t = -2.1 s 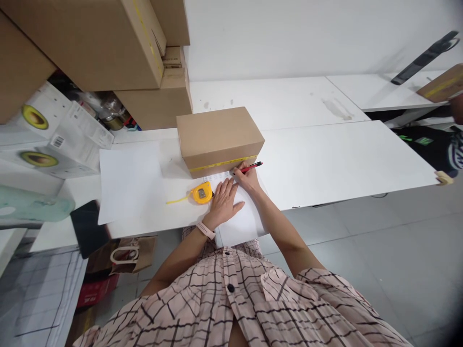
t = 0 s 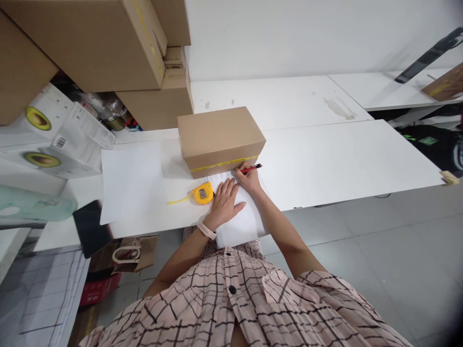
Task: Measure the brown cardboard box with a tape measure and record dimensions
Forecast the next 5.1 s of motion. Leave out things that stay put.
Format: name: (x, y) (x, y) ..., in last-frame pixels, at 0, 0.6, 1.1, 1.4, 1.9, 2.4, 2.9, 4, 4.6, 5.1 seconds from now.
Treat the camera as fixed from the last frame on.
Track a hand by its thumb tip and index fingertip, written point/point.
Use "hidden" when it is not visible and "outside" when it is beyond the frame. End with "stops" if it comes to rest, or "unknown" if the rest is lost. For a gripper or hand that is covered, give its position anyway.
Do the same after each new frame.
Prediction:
yellow tape measure: (203, 194) (203, 194) (203, 194) (203, 194) (203, 194) (205, 193) (224, 217) (162, 137) (217, 208) (231, 178)
red and black pen: (249, 169) (250, 169) (250, 169) (250, 170) (262, 198) (254, 202) stops
left hand: (244, 202)/(238, 184) (244, 202)/(238, 184) (244, 202)/(238, 184) (244, 202)/(238, 185) (240, 203)/(238, 188) (210, 199)/(204, 184) (229, 226)/(223, 200) (164, 126)/(163, 131) (219, 213)/(223, 195) (238, 169)/(237, 173)
right hand: (237, 170)/(242, 173) (237, 170)/(242, 173) (238, 169)/(242, 173) (237, 169)/(243, 173) (258, 191)/(250, 184) (262, 194)/(252, 186) (242, 198)/(239, 203) (246, 117)/(253, 124) (239, 100)/(248, 101) (222, 96)/(217, 99)

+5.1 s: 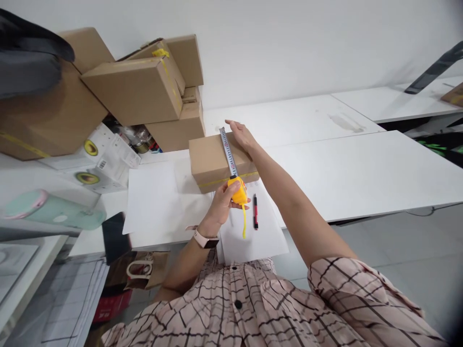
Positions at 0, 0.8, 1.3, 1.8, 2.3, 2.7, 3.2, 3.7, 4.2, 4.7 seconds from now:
small brown cardboard box with yellow tape: (222, 162) (222, 162) (227, 158) (223, 143) (222, 142) (222, 142) (223, 143) (221, 158) stops
yellow tape measure: (237, 191) (238, 198) (191, 184) (217, 183) (228, 202) (231, 202) (230, 204) (204, 235) (219, 248) (209, 210)
left hand: (241, 182)/(242, 186) (241, 194)/(239, 191) (195, 182)/(192, 172) (221, 186)/(218, 172) (232, 200)/(231, 192) (238, 205)/(232, 192) (236, 207)/(231, 194) (210, 246)/(207, 219) (225, 262)/(222, 225) (216, 219)/(207, 194)
right hand: (228, 122)/(225, 124) (228, 122)/(228, 125) (257, 143)/(259, 137) (243, 118)/(240, 119) (234, 124)/(226, 113) (233, 124)/(225, 115) (234, 123)/(227, 115) (234, 162)/(233, 151) (272, 178)/(262, 187) (251, 202)/(255, 198)

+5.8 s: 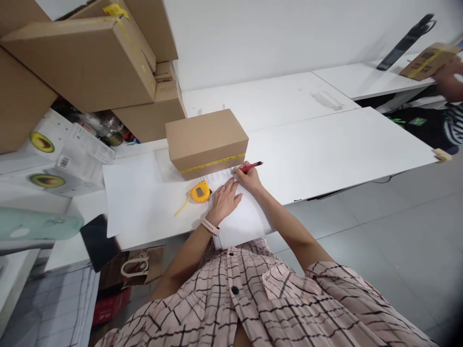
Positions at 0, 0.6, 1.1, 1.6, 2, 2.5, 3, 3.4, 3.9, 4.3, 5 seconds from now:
yellow tape measure: (200, 193) (200, 193) (200, 193) (200, 193) (200, 193) (200, 193) (200, 193) (200, 193) (200, 193) (200, 193) (217, 199)
red and black pen: (249, 167) (247, 168) (247, 168) (248, 168) (248, 167) (248, 168) (248, 167) (249, 167) (250, 167) (253, 183) (244, 199)
left hand: (240, 194)/(238, 183) (239, 193)/(238, 182) (239, 194)/(238, 182) (239, 194)/(238, 183) (239, 194)/(238, 183) (239, 194)/(237, 183) (239, 193)/(237, 183) (239, 194)/(238, 183) (238, 194)/(238, 184) (229, 195)/(230, 187) (223, 203)/(220, 191)
right hand: (235, 168)/(241, 171) (235, 169)/(241, 174) (236, 169)/(241, 175) (236, 169)/(242, 174) (237, 169)/(242, 173) (237, 170)/(242, 174) (238, 169)/(242, 173) (238, 169)/(243, 173) (238, 169)/(243, 173) (246, 178)/(243, 177) (234, 182)/(229, 184)

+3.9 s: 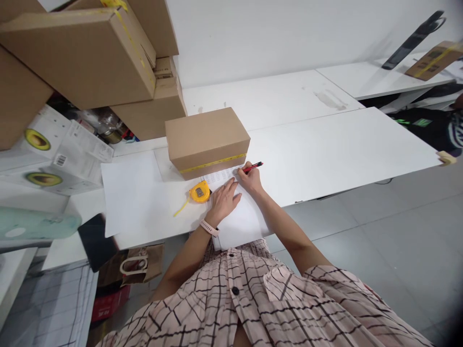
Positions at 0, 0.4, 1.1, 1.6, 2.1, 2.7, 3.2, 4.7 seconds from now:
yellow tape measure: (200, 192) (200, 192) (217, 200) (156, 147) (150, 141) (150, 141) (149, 146) (229, 176)
red and black pen: (251, 168) (254, 184) (246, 202) stops
left hand: (239, 194)/(238, 184) (230, 196)/(231, 188) (224, 204)/(221, 192) (146, 138)/(152, 141) (146, 131)/(150, 135) (144, 130)/(150, 136) (151, 145)/(155, 141) (233, 165)/(232, 169)
right hand: (239, 169)/(244, 173) (247, 178)/(244, 177) (235, 184)/(229, 185) (246, 111)/(251, 109) (231, 119)/(237, 121) (232, 120)/(240, 123) unknown

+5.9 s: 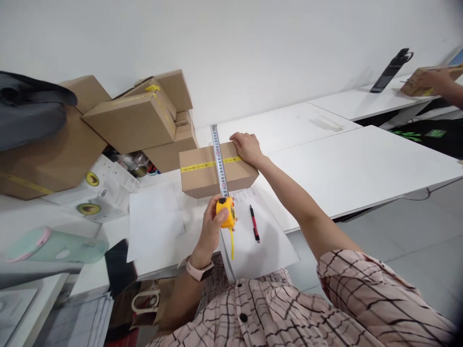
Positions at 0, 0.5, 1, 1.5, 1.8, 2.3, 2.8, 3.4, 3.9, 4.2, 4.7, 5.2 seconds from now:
small brown cardboard box with yellow tape: (218, 169) (217, 171) (217, 171) (216, 170) (216, 173) (211, 180) (211, 171) stops
yellow tape measure: (226, 212) (239, 223) (244, 223) (246, 222) (239, 239) (233, 247) (240, 253) (215, 209) (197, 167) stops
red and black pen: (254, 223) (254, 223) (254, 223) (254, 223) (254, 223) (254, 223) (254, 223) (258, 223) (254, 213) (276, 197) (262, 192) (260, 192)
left hand: (229, 207)/(225, 199) (243, 217)/(238, 209) (249, 218)/(243, 209) (250, 219)/(245, 209) (247, 245)/(234, 223) (241, 255)/(229, 233) (246, 263)/(237, 235) (225, 216)/(206, 193) (205, 174)/(199, 162) (241, 210)/(243, 206) (256, 219)/(254, 207) (254, 218)/(253, 207)
right hand: (235, 139)/(230, 141) (231, 145)/(221, 143) (229, 143)/(221, 143) (228, 144)/(222, 143) (227, 146)/(230, 141) (230, 171)/(234, 161) (258, 161)/(249, 170) (254, 214)/(252, 209) (259, 213)/(257, 208) (263, 192)/(262, 198) (248, 193)/(252, 195) (248, 194)/(254, 198)

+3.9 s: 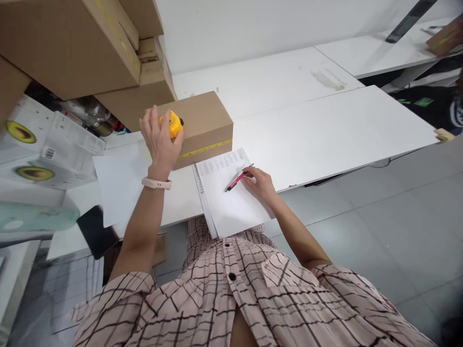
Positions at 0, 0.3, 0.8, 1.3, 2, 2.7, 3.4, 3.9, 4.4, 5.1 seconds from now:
red and black pen: (239, 178) (262, 161) (248, 155) (245, 154) (244, 153) (244, 152) (245, 151) (244, 150) (249, 170) (250, 194)
left hand: (182, 132)/(174, 116) (225, 175)/(228, 170) (241, 184)/(239, 173) (239, 183)/(238, 172) (239, 182)/(238, 172) (238, 182)/(237, 172) (238, 182)/(237, 172) (238, 182)/(237, 172) (237, 182)/(237, 173) (185, 131)/(170, 115)
right hand: (244, 178)/(242, 173) (250, 156)/(249, 162) (233, 157)/(238, 159) (234, 158)/(240, 163) (235, 159)/(241, 162) (236, 158)/(242, 162) (237, 159)/(242, 162) (237, 159)/(242, 161) (245, 168)/(241, 166) (252, 179)/(243, 173)

